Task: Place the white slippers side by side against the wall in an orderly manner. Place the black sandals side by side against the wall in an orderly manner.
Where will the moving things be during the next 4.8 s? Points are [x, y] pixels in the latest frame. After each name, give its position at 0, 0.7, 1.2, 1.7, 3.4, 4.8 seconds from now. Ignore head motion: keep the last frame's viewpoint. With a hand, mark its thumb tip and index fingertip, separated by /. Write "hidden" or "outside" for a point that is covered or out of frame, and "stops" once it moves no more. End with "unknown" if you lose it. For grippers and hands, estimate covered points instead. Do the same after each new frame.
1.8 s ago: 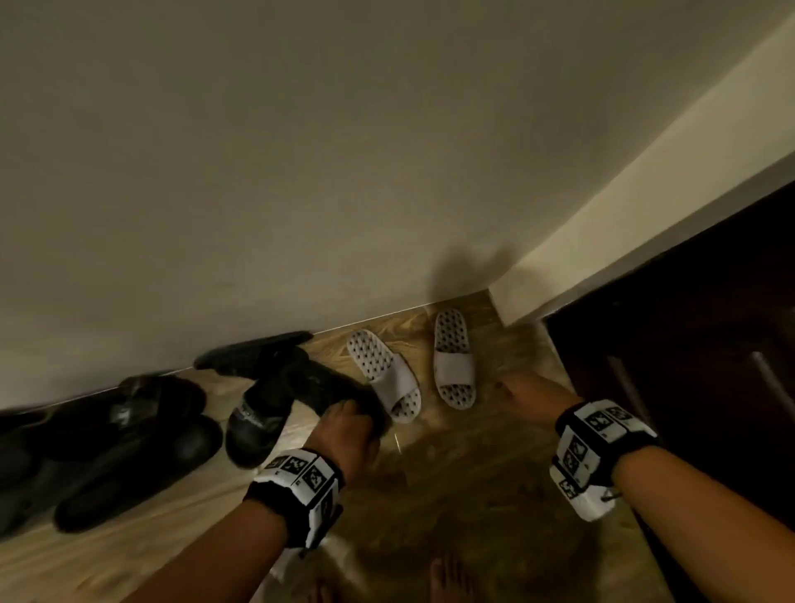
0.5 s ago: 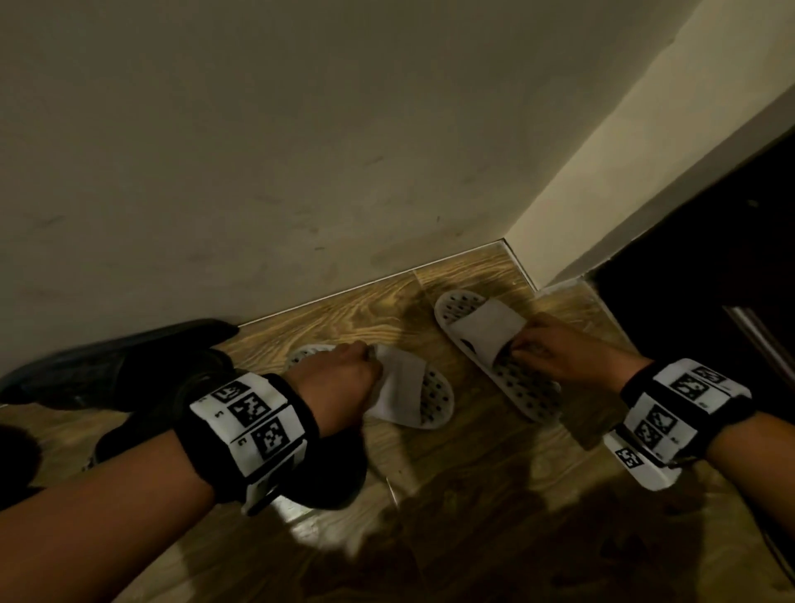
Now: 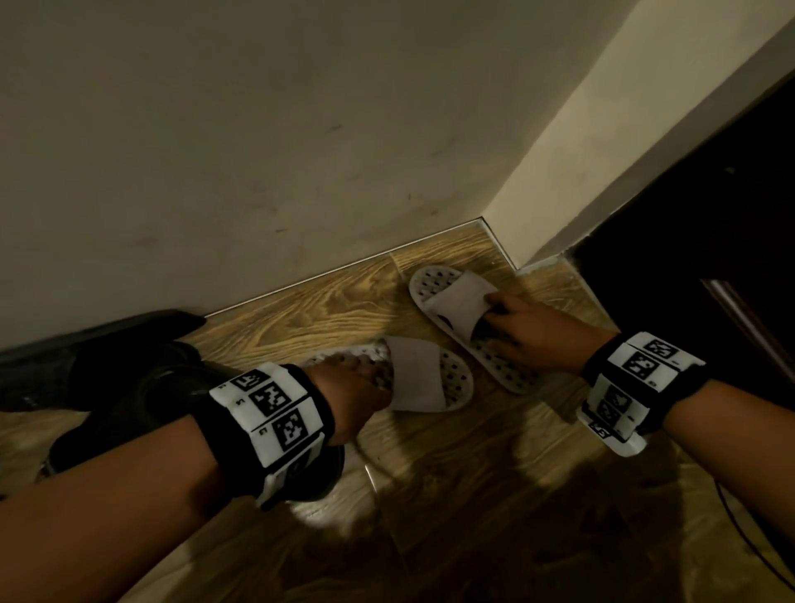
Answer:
white perforated slipper: [393, 379] [446, 385] [432, 376] [439, 311] [419, 312] [419, 312]
white perforated slipper: [472, 323] [501, 306] [503, 307] [494, 295] [467, 306] [467, 306]
black slide with side logo: [199, 404] [199, 404] [199, 404] [199, 404] [243, 537] [233, 453]
right hand: [490, 345]/[483, 320] [508, 326]/[509, 291] [510, 332]/[511, 292] [508, 313]/[501, 278] [234, 531]/[235, 514] [241, 453]/[276, 422]

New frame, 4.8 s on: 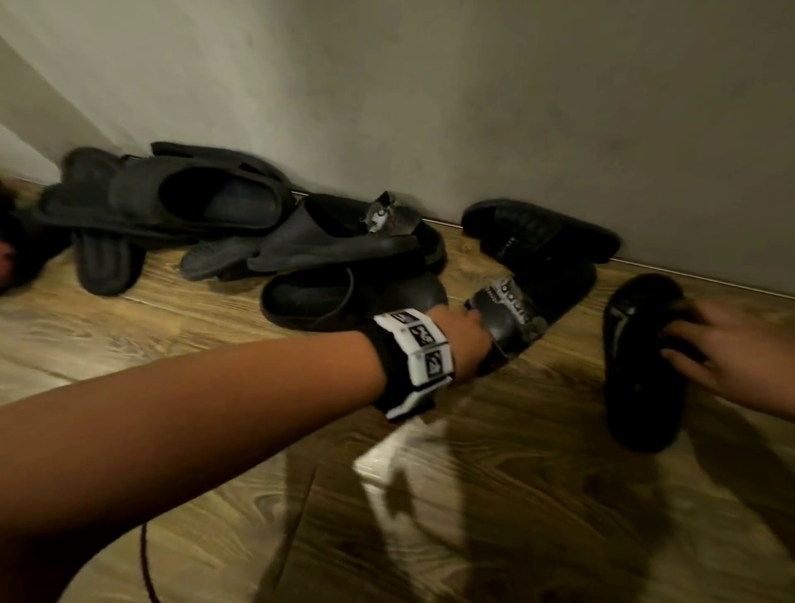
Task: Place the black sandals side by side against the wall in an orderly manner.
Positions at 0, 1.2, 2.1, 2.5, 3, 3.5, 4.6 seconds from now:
black sandal with printed strap: [528, 308] [548, 295] [768, 415] [664, 385] outside outside [792, 394]
black sandal with printed strap: [391, 224] [389, 185] [624, 267] [627, 252] [708, 325] [646, 326] [680, 358]
black slide with side logo: [646, 363] [519, 385] stops
left hand: [476, 356]/[477, 341] [413, 139]/[391, 161] [659, 231]/[666, 221] [685, 222]/[687, 211] [780, 325]/[753, 319] [673, 393]/[685, 376] [753, 342]/[712, 311]
right hand: [668, 366]/[676, 367] [571, 305]/[550, 308] [750, 372]/[718, 379] [702, 371]/[666, 376] outside/[782, 358] [785, 404]/[781, 365] outside

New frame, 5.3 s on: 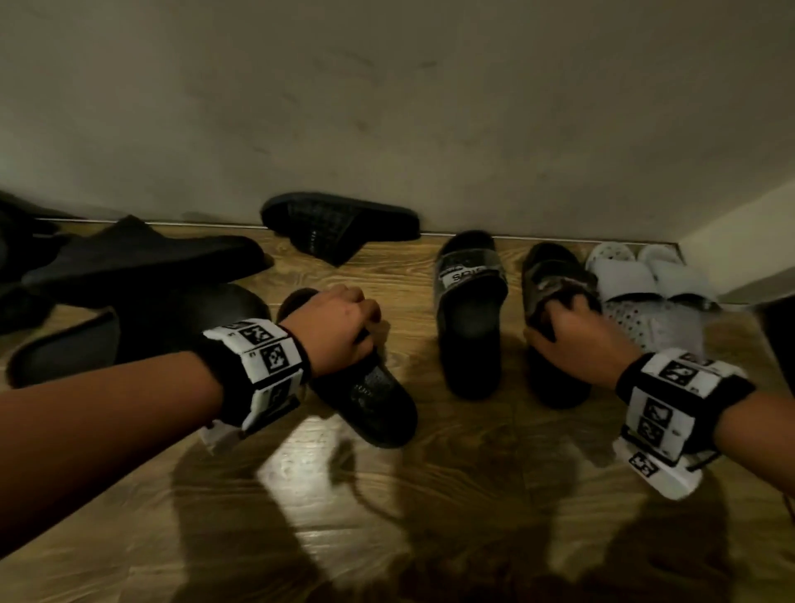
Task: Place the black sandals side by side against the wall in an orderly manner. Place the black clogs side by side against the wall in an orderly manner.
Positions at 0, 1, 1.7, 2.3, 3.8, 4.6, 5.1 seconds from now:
black sandal with printed strap: [559, 323] [492, 359] stops
black sandal with printed strap: [470, 313] [500, 316] [476, 339] stops
black clog: [143, 333] [143, 333] [143, 333] [143, 333] [105, 370] [402, 306] [414, 320]
black clog: hidden outside outside outside outside [148, 262] [158, 294]
left hand: [379, 336]/[381, 312] [394, 344]/[399, 312] [211, 296]/[216, 284] outside outside [57, 255]/[66, 185] [89, 291]/[99, 217]
right hand: [526, 339]/[548, 322] [477, 346]/[486, 329] [349, 339]/[362, 323] [164, 360]/[207, 344] [53, 357]/[93, 323] [413, 281]/[435, 271] [403, 313]/[404, 278]

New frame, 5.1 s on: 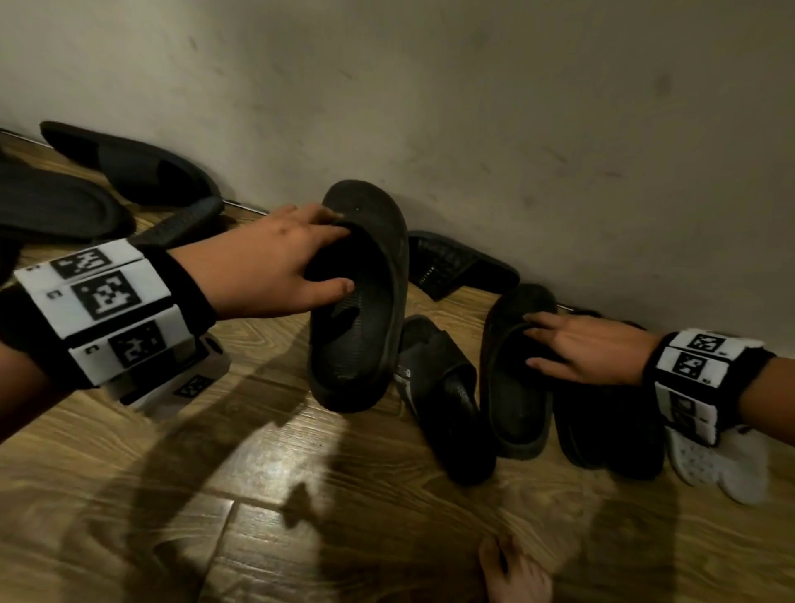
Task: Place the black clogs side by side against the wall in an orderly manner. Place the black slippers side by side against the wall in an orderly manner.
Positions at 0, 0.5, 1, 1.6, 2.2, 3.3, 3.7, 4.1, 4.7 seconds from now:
black clog: [518, 370] [432, 366] [429, 376] stops
black clog: [358, 296] [342, 290] [507, 328] [525, 350] [517, 356] [460, 392] stops
black slide with side logo: [445, 398] [445, 398] [445, 398] [445, 398] [445, 398] [349, 396] [227, 384] [67, 369] outside
black slipper with white lettering: [457, 265] [457, 265] [457, 265] [457, 265] [457, 265] [391, 244] [346, 240] [293, 277] [318, 296]
left hand: [351, 287]/[351, 229] [336, 284]/[336, 224] [494, 341]/[496, 276] [513, 379]/[515, 346] [403, 355]/[411, 339] [339, 387]/[319, 385] [230, 354]/[218, 360] [77, 339]/[67, 339] [57, 331]/[36, 324]
right hand: [529, 363]/[523, 332] [447, 367]/[447, 335] [577, 290]/[577, 294] [572, 332]/[576, 334] [532, 340]/[504, 319] [420, 287]/[398, 267] [354, 288]/[330, 259] [303, 338]/[276, 279] [298, 296]/[302, 284]

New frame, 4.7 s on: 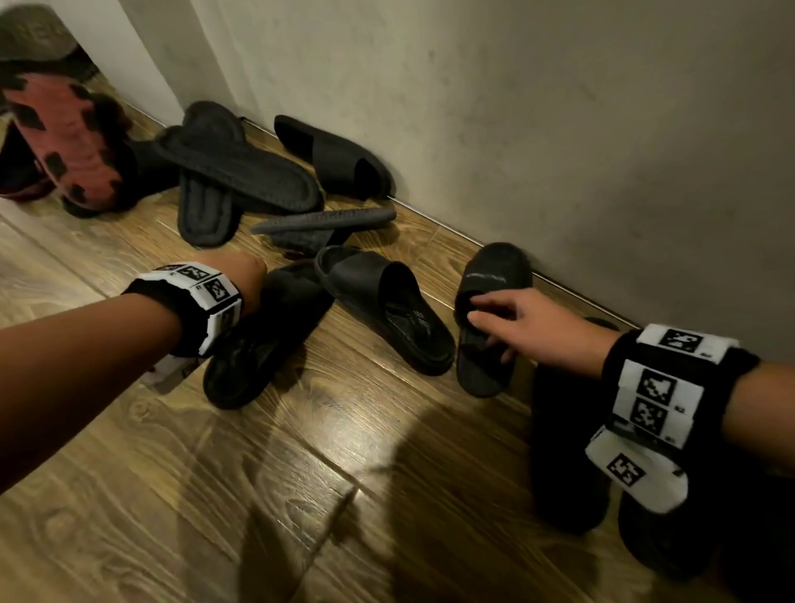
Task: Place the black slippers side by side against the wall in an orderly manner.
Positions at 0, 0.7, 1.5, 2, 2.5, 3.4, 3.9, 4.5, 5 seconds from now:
black clog: [569, 435] [579, 422] [581, 405] [567, 416] [567, 416] [567, 416] [567, 416] [590, 402] [587, 396]
black slide with side logo: [267, 336] [267, 336] [267, 336] [267, 336] [251, 314] [277, 304] [302, 324] [393, 350] [454, 338]
black slide with side logo: [386, 308] [399, 311] [360, 303] [504, 360] stops
black slipper with white lettering: [492, 318] [500, 331] [500, 331] [467, 328] [427, 329] [458, 304] [390, 145] [387, 193] [387, 193]
left hand: [262, 292]/[250, 283] [375, 292]/[362, 259] [321, 267]/[318, 249] [229, 326]/[198, 329] [290, 318]/[267, 310] [304, 303]/[292, 300] [315, 315]/[299, 327] [408, 344]/[394, 352] [470, 332]/[455, 340]
right hand: [473, 314]/[472, 300] [555, 394]/[565, 350] [568, 348]/[590, 339] [483, 344]/[479, 311] [457, 364]/[443, 335] [461, 322]/[472, 285] [432, 205]/[424, 197] [560, 307]/[560, 302] [587, 313]/[594, 315]

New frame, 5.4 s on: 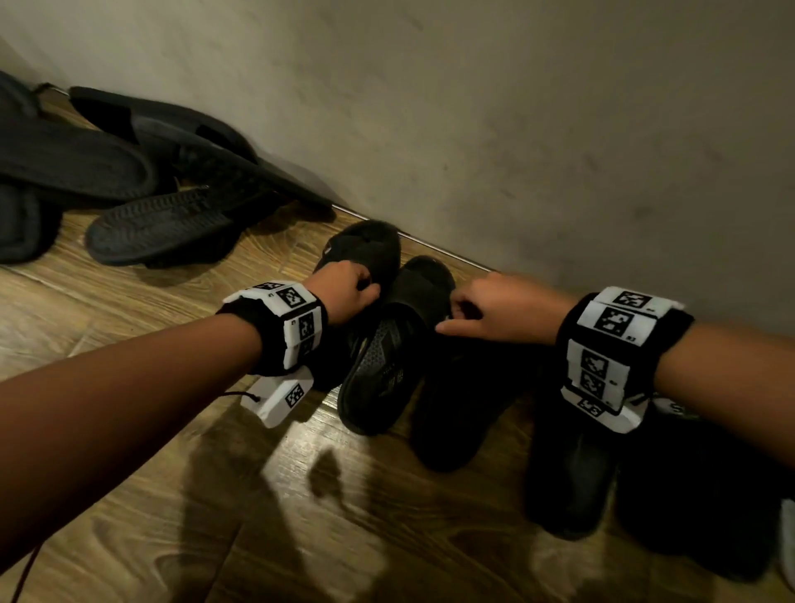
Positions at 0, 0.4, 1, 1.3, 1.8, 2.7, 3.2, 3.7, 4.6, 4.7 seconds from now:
black clog: [470, 388] [468, 386] [471, 398] [471, 394] [441, 413] stops
black slide with side logo: [352, 298] [352, 297] [332, 315] stops
black slipper with white lettering: [230, 168] [230, 168] [230, 168] [230, 168] [230, 168] [225, 173] [223, 303] [221, 306] [250, 291] [253, 290]
black slipper with white lettering: [176, 226] [176, 226] [176, 226] [176, 226] [176, 226] [71, 182] [135, 288] [150, 291] [213, 264] [211, 264]
left hand: [379, 287]/[364, 294] [364, 306]/[358, 300] [264, 387]/[266, 374] [171, 415]/[168, 408] [157, 354]/[161, 331] [26, 152]/[51, 141] [99, 246]/[91, 225] [104, 296]/[90, 280] [163, 265]/[158, 246] [154, 256]/[151, 243]
right hand: [438, 330]/[468, 325] [431, 324]/[458, 315] [421, 351]/[455, 346] [434, 366]/[468, 363] [315, 322]/[328, 311] [230, 210]/[237, 148] [239, 339]/[247, 321] [231, 322]/[218, 294] [223, 298]/[220, 242] [225, 297]/[226, 240]

